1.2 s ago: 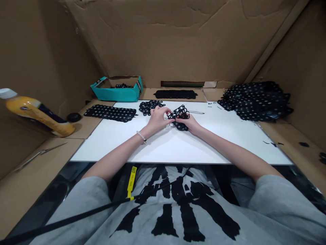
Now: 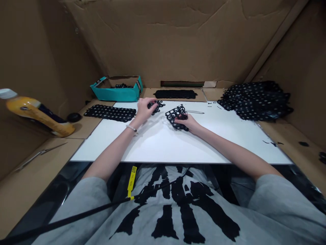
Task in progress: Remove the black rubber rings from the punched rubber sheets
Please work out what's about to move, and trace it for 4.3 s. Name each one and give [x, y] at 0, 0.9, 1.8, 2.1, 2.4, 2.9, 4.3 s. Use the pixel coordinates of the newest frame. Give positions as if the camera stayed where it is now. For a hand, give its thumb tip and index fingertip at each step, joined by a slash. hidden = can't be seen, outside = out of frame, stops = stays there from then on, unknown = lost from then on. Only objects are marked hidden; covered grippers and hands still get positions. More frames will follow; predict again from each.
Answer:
left hand: [157, 106]/[158, 103] [149, 102]/[150, 103] [171, 117]/[172, 115] [146, 101]/[147, 98] [148, 105]/[148, 101] [175, 124]/[174, 119] [168, 114]/[165, 114]

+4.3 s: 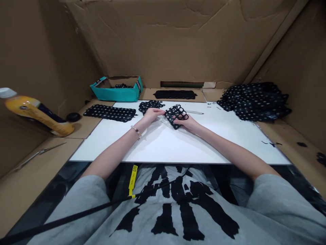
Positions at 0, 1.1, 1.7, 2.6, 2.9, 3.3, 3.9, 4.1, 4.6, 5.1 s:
left hand: [168, 114]/[165, 114] [172, 122]/[171, 119] [164, 108]/[164, 112] [175, 121]/[173, 118] [175, 118]/[173, 118] [174, 116]/[171, 118] [145, 101]/[145, 102] [148, 104]/[148, 103] [174, 122]/[172, 119] [175, 122]/[173, 121]
right hand: [173, 122]/[173, 118] [173, 122]/[174, 118] [172, 122]/[178, 118] [173, 119]/[175, 119] [174, 117]/[174, 118] [172, 121]/[175, 121] [172, 123]/[179, 122] [172, 122]/[178, 123] [172, 121]/[175, 121] [174, 119]/[174, 122]

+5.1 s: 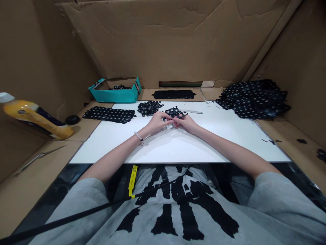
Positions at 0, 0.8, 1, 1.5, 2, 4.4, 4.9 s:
black punched rubber sheet: [174, 113] [174, 113] [174, 113] [174, 113] [173, 114] hidden [174, 94]
left hand: [175, 122]/[172, 121] [171, 117]/[170, 120] [171, 116]/[169, 119] [172, 114]/[169, 118] [163, 106]/[162, 110] [153, 107]/[157, 108] [153, 107]/[157, 108]

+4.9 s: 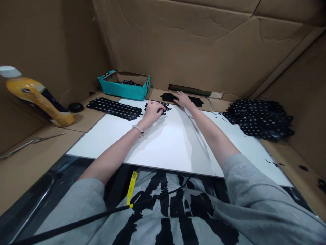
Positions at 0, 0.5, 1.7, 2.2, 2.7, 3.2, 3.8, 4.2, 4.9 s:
black punched rubber sheet: [115, 108] [115, 108] [118, 109] [128, 125] [141, 144] [164, 142] [167, 133] stops
white pen-shaped tool: [200, 120] [200, 120] [200, 120] [209, 121] [212, 123] [210, 124] [210, 123] [211, 122] [206, 127]
left hand: [163, 109]/[167, 110] [163, 108]/[166, 110] [136, 107]/[132, 106] unknown
right hand: [174, 101]/[174, 94] [171, 98]/[171, 96] [193, 120]/[195, 118] [205, 122]/[201, 120] [201, 118]/[199, 121] [194, 123]/[193, 120] [195, 123]/[197, 124] [195, 123]/[198, 124] [195, 125]/[195, 126]

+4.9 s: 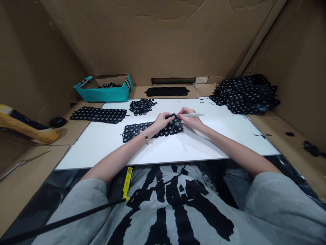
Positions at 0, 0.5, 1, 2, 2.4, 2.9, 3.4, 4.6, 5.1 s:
left hand: [176, 117]/[174, 119] [177, 119]/[175, 118] [178, 121]/[174, 122] [176, 121]/[172, 122] [176, 120]/[172, 122] [177, 119]/[172, 121] [174, 118]/[171, 119] [176, 123]/[173, 119] [175, 123]/[176, 113]

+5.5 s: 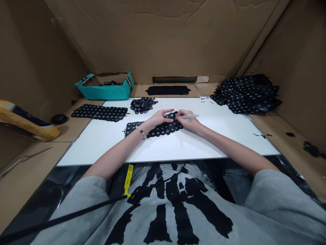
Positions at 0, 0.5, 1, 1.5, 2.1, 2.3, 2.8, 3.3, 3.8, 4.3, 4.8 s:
black punched rubber sheet: [155, 129] [157, 128] [157, 129] [157, 129] [156, 128] [155, 128] [162, 128] stops
left hand: [174, 121]/[175, 111] [173, 120]/[171, 119] [174, 121]/[171, 123] [174, 124]/[174, 117] [173, 123]/[173, 115] [173, 123]/[173, 115] [173, 121]/[170, 121] [173, 121]/[171, 121] [173, 122]/[171, 123] [173, 125]/[173, 117] [172, 123]/[173, 117]

